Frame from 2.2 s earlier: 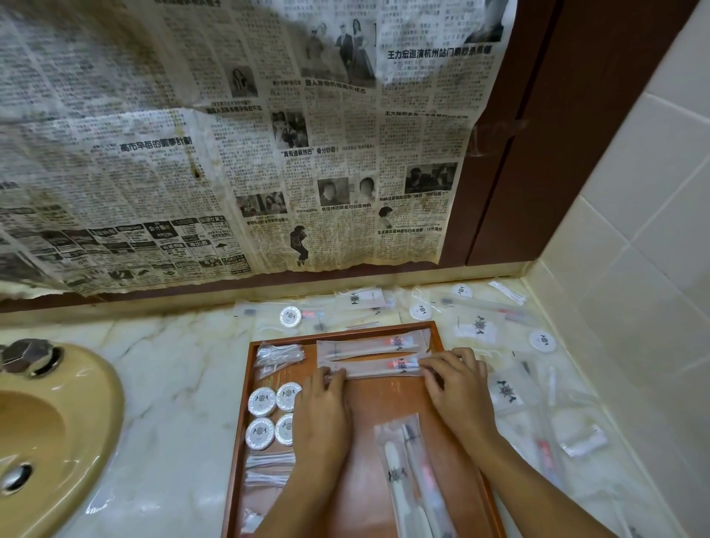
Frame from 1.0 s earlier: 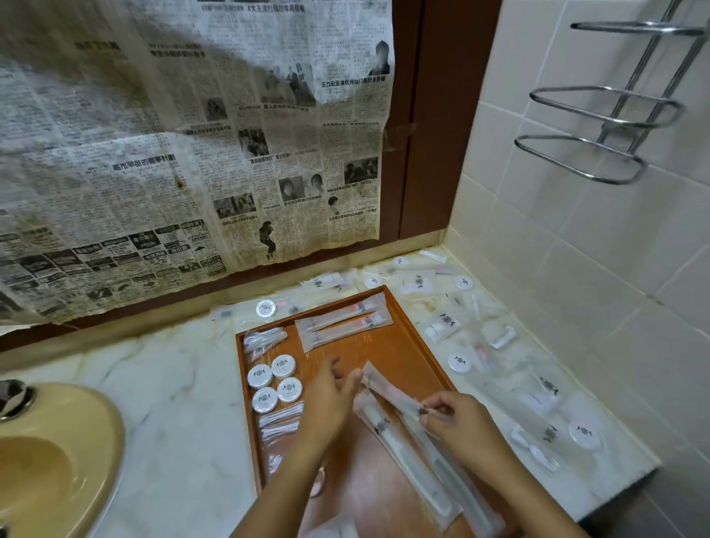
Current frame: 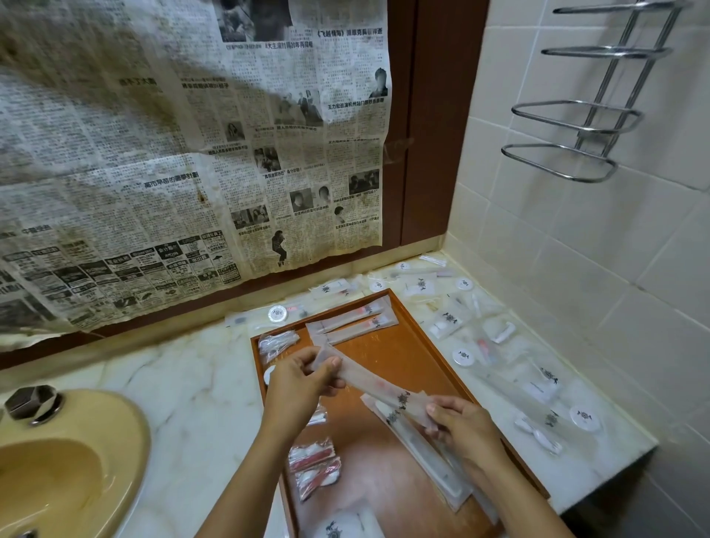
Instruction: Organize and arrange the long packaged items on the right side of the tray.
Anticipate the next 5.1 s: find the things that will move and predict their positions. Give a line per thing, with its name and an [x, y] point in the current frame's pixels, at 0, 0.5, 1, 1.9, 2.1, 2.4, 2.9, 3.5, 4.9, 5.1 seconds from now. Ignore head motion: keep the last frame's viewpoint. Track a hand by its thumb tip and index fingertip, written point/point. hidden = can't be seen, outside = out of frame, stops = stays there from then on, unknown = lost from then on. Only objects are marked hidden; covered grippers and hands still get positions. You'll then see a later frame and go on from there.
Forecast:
wrapped toothbrush kit: [377, 387] [374, 392] [372, 388] [375, 354] [371, 348] [366, 348] stops
wrapped white comb: [460, 466] [460, 466] [460, 466] [460, 466] [460, 466] [460, 466] [460, 466] [460, 466] [446, 451] [447, 454]
left hand: [335, 359]/[339, 354] [312, 383]/[325, 384] [315, 384]/[322, 389] [326, 360]/[325, 367] [322, 357]/[320, 369] [316, 365]/[319, 361] [318, 356]/[316, 350] [325, 350]/[320, 350] [410, 434]/[413, 418] [408, 444]/[412, 428]
right hand: [426, 413]/[425, 407] [433, 394]/[431, 388] [428, 388]/[424, 376] [412, 342]/[404, 335] [411, 333]/[404, 322] [407, 323]/[396, 317] [401, 335]/[394, 324] [404, 347]/[397, 334] [445, 439]/[447, 425] [454, 454]/[454, 437]

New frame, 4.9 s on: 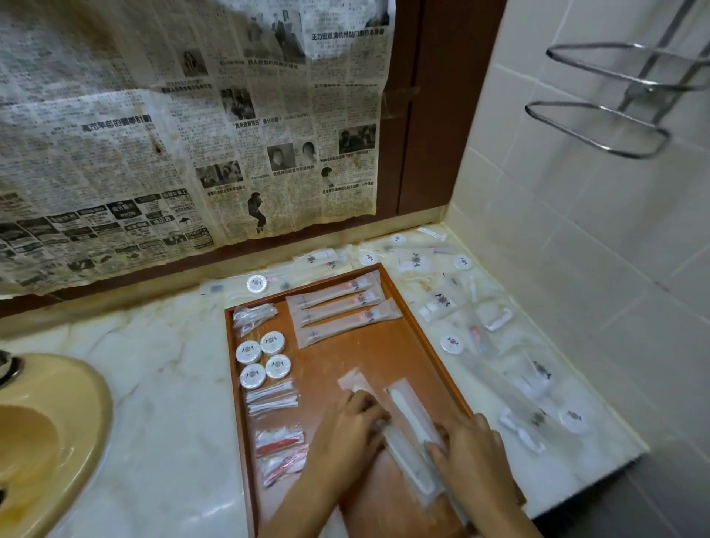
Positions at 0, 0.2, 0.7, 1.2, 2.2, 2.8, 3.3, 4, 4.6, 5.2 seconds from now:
wrapped white comb: [425, 436] [426, 440] [424, 404] [421, 447] [432, 506] [433, 517] [426, 521] stops
wrapped white comb: [394, 438] [391, 437] [386, 394] [383, 395] [383, 395] [383, 395] [383, 395] [380, 391] [390, 412] [416, 468]
left hand: [385, 426]/[391, 409] [382, 436]/[389, 419] [379, 396]/[385, 380] [393, 449]/[395, 447] [375, 523]/[377, 507] outside/[380, 514] [381, 492]/[380, 486] [340, 370]/[351, 353] [337, 412]/[340, 411] [362, 486]/[380, 477]
right hand: [422, 436]/[427, 420] [429, 452]/[432, 433] [451, 434]/[448, 432] [442, 465]/[442, 456] [481, 479]/[469, 463] [481, 476]/[475, 467] [464, 444]/[455, 427] [413, 406]/[412, 389] [442, 406]/[438, 405] [472, 464]/[468, 462]

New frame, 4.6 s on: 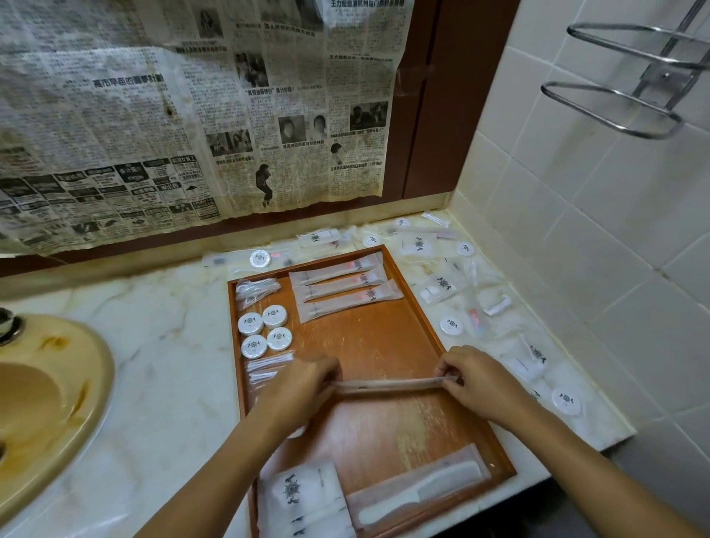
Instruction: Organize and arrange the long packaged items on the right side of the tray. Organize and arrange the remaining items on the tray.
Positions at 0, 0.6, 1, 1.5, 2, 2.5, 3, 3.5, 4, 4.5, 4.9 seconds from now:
wrapped white comb: [388, 385] [411, 438] [415, 452] [408, 456] [414, 459] [415, 460] [414, 453] stops
left hand: [337, 382]/[340, 381] [359, 451]/[376, 445] [369, 462]/[379, 457] [361, 450]/[370, 443] [380, 486]/[386, 440] [383, 490]/[387, 444] [374, 412]/[376, 391] [310, 319]/[316, 311] [277, 279]/[280, 276] [264, 258]/[253, 246] [263, 256]/[255, 245]
right hand: [439, 381]/[435, 380] [465, 438]/[461, 435] [469, 439]/[460, 439] [461, 438]/[453, 426] [449, 471]/[442, 423] [450, 469]/[442, 423] [431, 397]/[426, 378] [378, 306]/[369, 295] [327, 263]/[318, 257] [319, 247]/[312, 242] [326, 248]/[317, 243]

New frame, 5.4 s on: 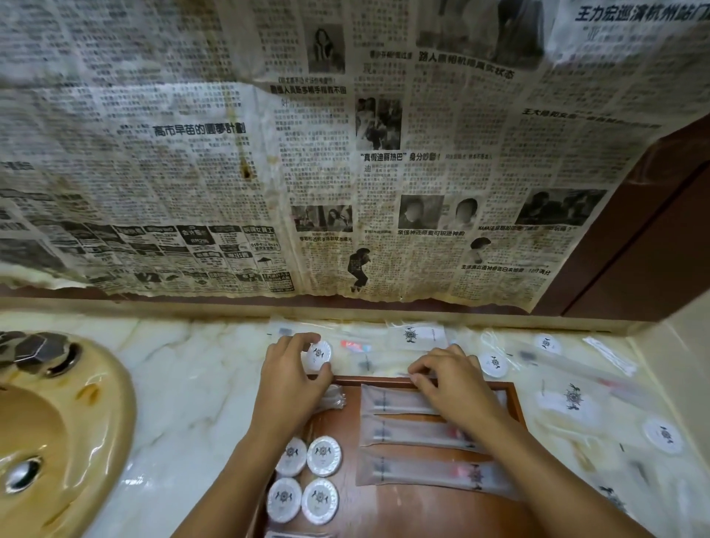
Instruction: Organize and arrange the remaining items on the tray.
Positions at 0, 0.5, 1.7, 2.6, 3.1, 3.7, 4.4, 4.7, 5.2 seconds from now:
round white wrapped soap: [316, 354] [295, 423] [282, 501] stops
small clear packet with red and white contents: [419, 374] [381, 392] [356, 517] outside outside outside outside stops
left hand: [324, 364]/[318, 338] [302, 440]/[297, 402] [298, 515]/[274, 486] outside outside outside [221, 498]/[232, 481] [265, 391]/[275, 384] [305, 359]/[314, 347]
right hand: [412, 368]/[407, 367] [389, 391]/[381, 391] [359, 508]/[347, 504] outside outside outside outside/[325, 516] [360, 422]/[359, 391] [378, 374]/[378, 356]

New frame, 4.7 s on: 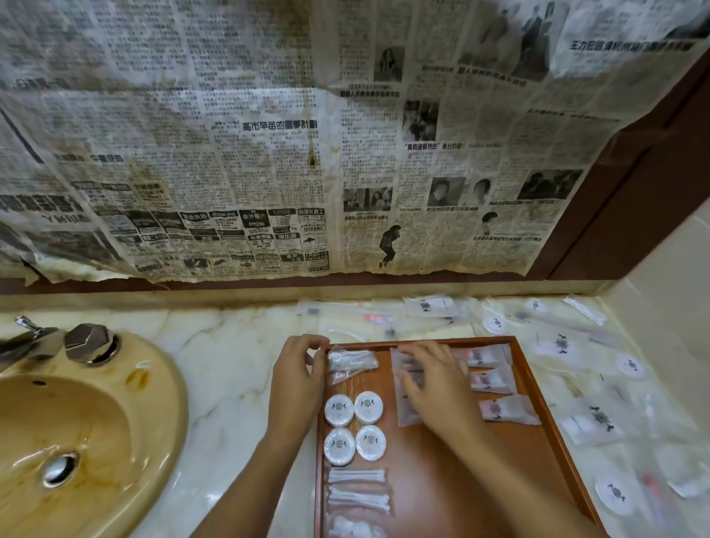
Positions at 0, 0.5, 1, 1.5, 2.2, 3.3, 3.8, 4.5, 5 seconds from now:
small cotton swab packet: [345, 332] [345, 332] [349, 329] [351, 338] [359, 454] [360, 475] stops
left hand: [319, 350]/[328, 343] [339, 329]/[346, 318] [336, 320]/[340, 318] [338, 336]/[350, 339] [341, 462]/[345, 454] [344, 468]/[349, 456] [395, 390]/[407, 388] [394, 314]/[407, 298] [411, 302]/[415, 293]
right hand: [402, 368]/[397, 345] [407, 333]/[404, 321] [407, 331]/[401, 322] [382, 337]/[380, 318] [373, 453]/[375, 462] [405, 472]/[397, 471] [473, 419]/[466, 413] [458, 315]/[447, 298] [464, 291]/[457, 292]

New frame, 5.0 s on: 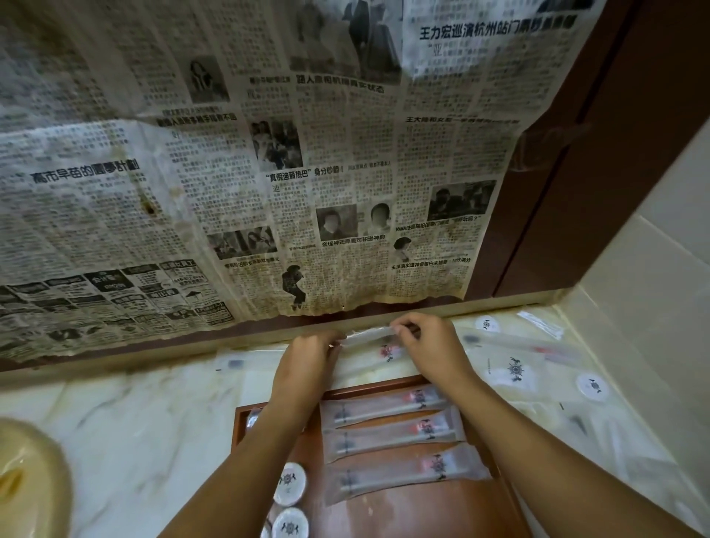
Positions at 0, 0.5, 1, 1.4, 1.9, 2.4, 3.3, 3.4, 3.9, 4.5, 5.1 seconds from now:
flat white sachet with logo: [367, 336] [352, 394] outside outside outside outside outside outside hidden hidden hidden
wrapped toothbrush kit: [264, 359] [264, 359] [264, 359] [264, 359] [264, 359] [264, 359] [264, 359] [264, 359] [264, 359] [279, 360] [265, 354]
left hand: [338, 344]/[345, 332] [315, 396]/[316, 401] outside outside outside outside outside outside [197, 439]/[214, 424] [225, 363]/[213, 358] [201, 365]/[204, 367]
right hand: [397, 325]/[390, 327] [391, 380]/[385, 382] outside outside outside outside outside outside [334, 410]/[336, 392] [329, 351]/[346, 362] [329, 336]/[332, 341]

